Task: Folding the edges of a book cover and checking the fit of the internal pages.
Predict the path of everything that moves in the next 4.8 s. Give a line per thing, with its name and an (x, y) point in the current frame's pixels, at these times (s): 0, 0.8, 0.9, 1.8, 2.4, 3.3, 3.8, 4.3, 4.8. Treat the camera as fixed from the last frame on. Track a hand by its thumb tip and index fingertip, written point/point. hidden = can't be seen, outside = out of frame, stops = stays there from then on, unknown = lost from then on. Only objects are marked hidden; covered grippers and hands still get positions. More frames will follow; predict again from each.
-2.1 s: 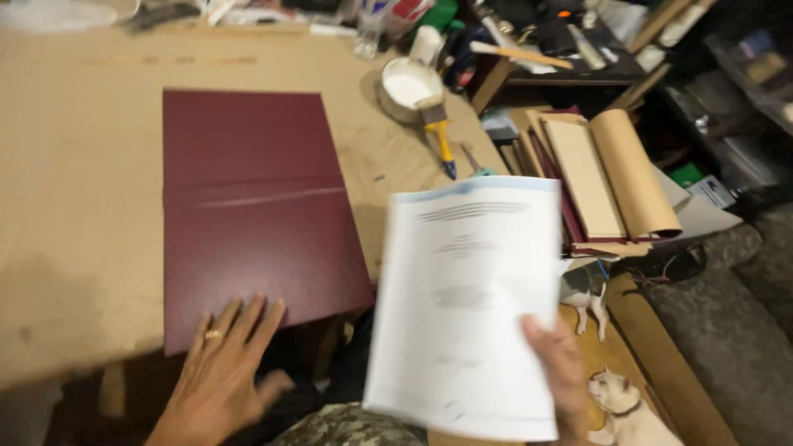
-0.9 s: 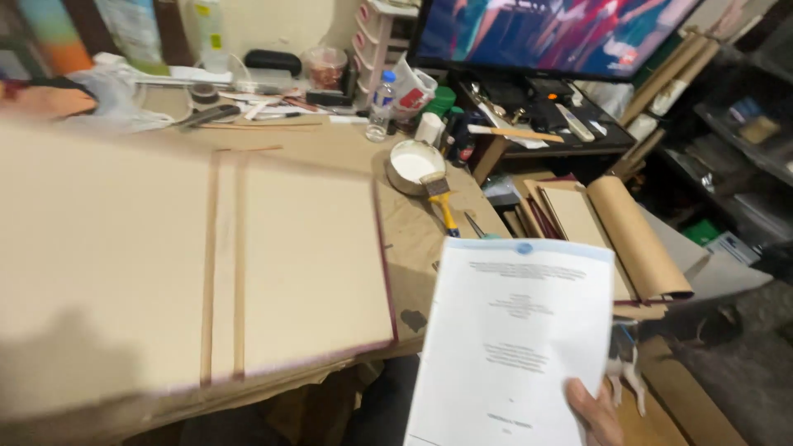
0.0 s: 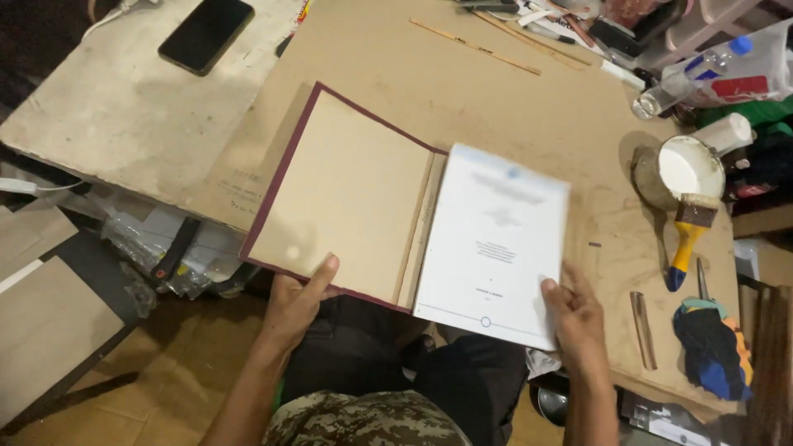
maroon hardback book cover: (365, 204) (369, 193) (367, 188) (387, 201) (450, 214) (516, 245) (503, 248) (494, 247) (496, 245)
left hand: (337, 260)/(339, 247) (364, 271)/(370, 266) (368, 268)/(364, 245) (389, 277)/(336, 310) (447, 285)/(446, 236) (474, 306)/(508, 280) (475, 336)/(487, 300) (407, 318)/(412, 281) (404, 316)/(411, 283)
right hand: (554, 282)/(552, 266) (554, 285)/(561, 273) (554, 283)/(560, 269) (545, 287)/(557, 272) (554, 294)/(560, 280) (526, 356)/(556, 310) (524, 364)/(553, 317) stops

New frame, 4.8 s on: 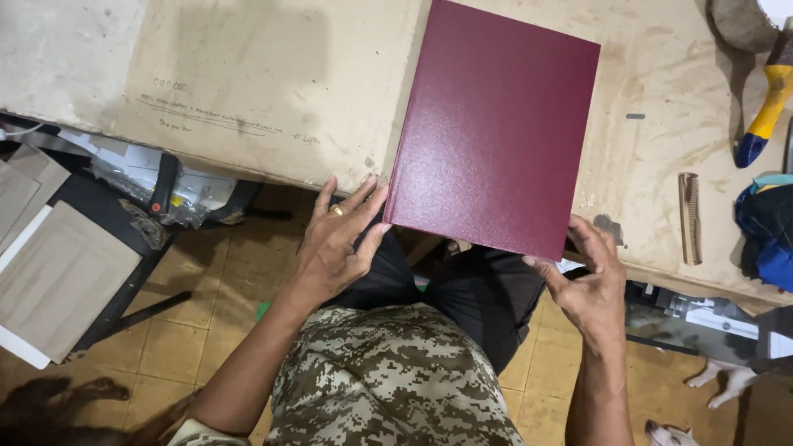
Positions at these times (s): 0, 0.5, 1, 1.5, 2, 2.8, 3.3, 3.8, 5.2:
maroon hardback book cover: (493, 129) (492, 129) (495, 127) (499, 126) (495, 140) (472, 166) (506, 58) (530, 60) (540, 248)
stack of white printed pages: hidden hidden hidden hidden hidden (517, 145) (728, 32) (762, 46) (614, 156)
left hand: (385, 228)/(387, 190) (385, 226)/(388, 192) (383, 220)/(387, 194) (415, 216)/(413, 162) (423, 170)/(401, 120) (359, 77)/(370, 44) outside outside (447, 113)/(447, 9)
right hand: (529, 263)/(568, 217) (526, 262)/(564, 219) (524, 260)/(560, 219) (579, 254)/(587, 233) (551, 242)/(560, 229) (530, 345)/(586, 312) (559, 266)/(529, 227) (531, 244)/(531, 226) (756, 294)/(752, 245)

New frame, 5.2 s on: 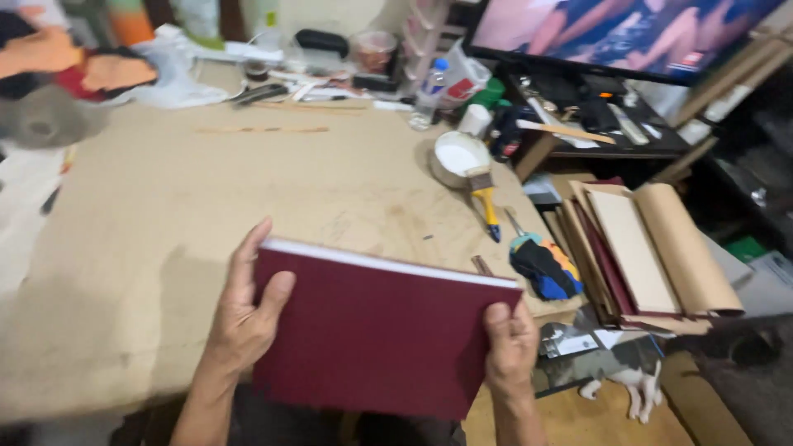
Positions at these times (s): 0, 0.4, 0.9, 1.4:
maroon hardback book cover: (382, 334) (376, 366) (334, 378) (342, 354)
stack of white printed pages: (390, 265) (391, 295) (402, 364) (345, 287)
left hand: (286, 278)/(267, 228) (289, 287)/(288, 273) (366, 333)/(375, 321) (294, 261)/(283, 214)
right hand: (499, 304)/(491, 281) (490, 319)/(491, 318) (381, 417)/(362, 375) (406, 397)/(404, 367)

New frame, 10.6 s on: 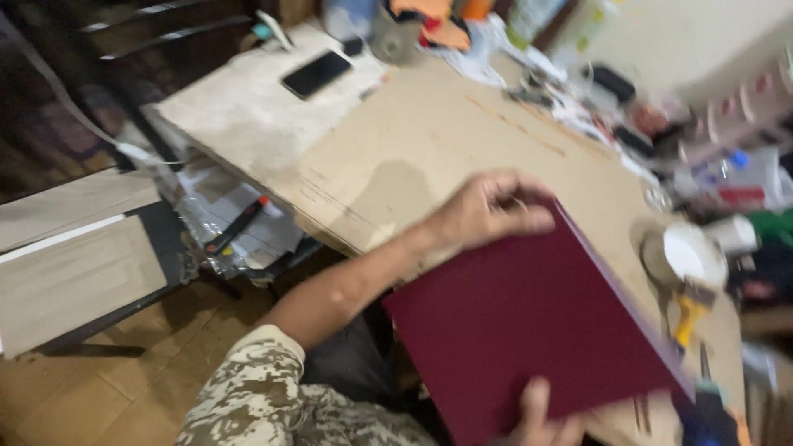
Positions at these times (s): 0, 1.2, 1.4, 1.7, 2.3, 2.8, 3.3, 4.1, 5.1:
maroon hardback book cover: (527, 328) (517, 264) (537, 261) (522, 232) (414, 192) (398, 207) stops
left hand: (545, 221)/(551, 200) (482, 334)/(481, 270) (487, 333)/(488, 258) (478, 293)/(479, 237) (399, 238)/(398, 237) (390, 281)/(386, 255) (348, 150)/(353, 156) (411, 181)/(376, 150) (396, 175)/(380, 169)
right hand: (540, 382)/(572, 385) (554, 321)/(561, 308) (573, 319)/(588, 294) (578, 285)/(567, 261) (559, 284)/(586, 279) (534, 293)/(580, 283) (538, 299)/(543, 289) (524, 297)/(543, 287) (520, 300)/(540, 289)

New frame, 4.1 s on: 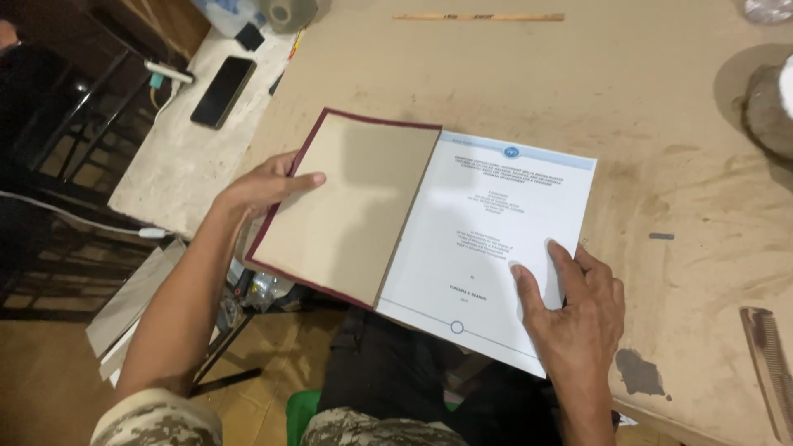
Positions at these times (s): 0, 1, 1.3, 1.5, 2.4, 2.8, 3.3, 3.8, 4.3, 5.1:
maroon hardback book cover: (353, 204) (346, 202) (349, 203) (332, 191) (324, 176) (327, 174) (325, 177) (321, 183) (326, 190) (325, 188)
left hand: (325, 177)/(295, 150) (317, 173)/(295, 175) (319, 179)/(284, 152) (164, 192)/(275, 147) (379, 276)/(371, 256) (385, 281)/(373, 264) (408, 289)/(359, 255) (388, 283)/(356, 244) (384, 302)/(359, 328) (385, 304)/(381, 308)
right hand: (516, 276)/(551, 247) (517, 277)/(550, 250) (518, 276)/(552, 249) (519, 277)/(552, 250) (522, 278)/(555, 251) (523, 274)/(556, 249) (467, 267)/(477, 230) (435, 180)/(445, 151) (429, 180)/(441, 145) (420, 204)/(442, 139)

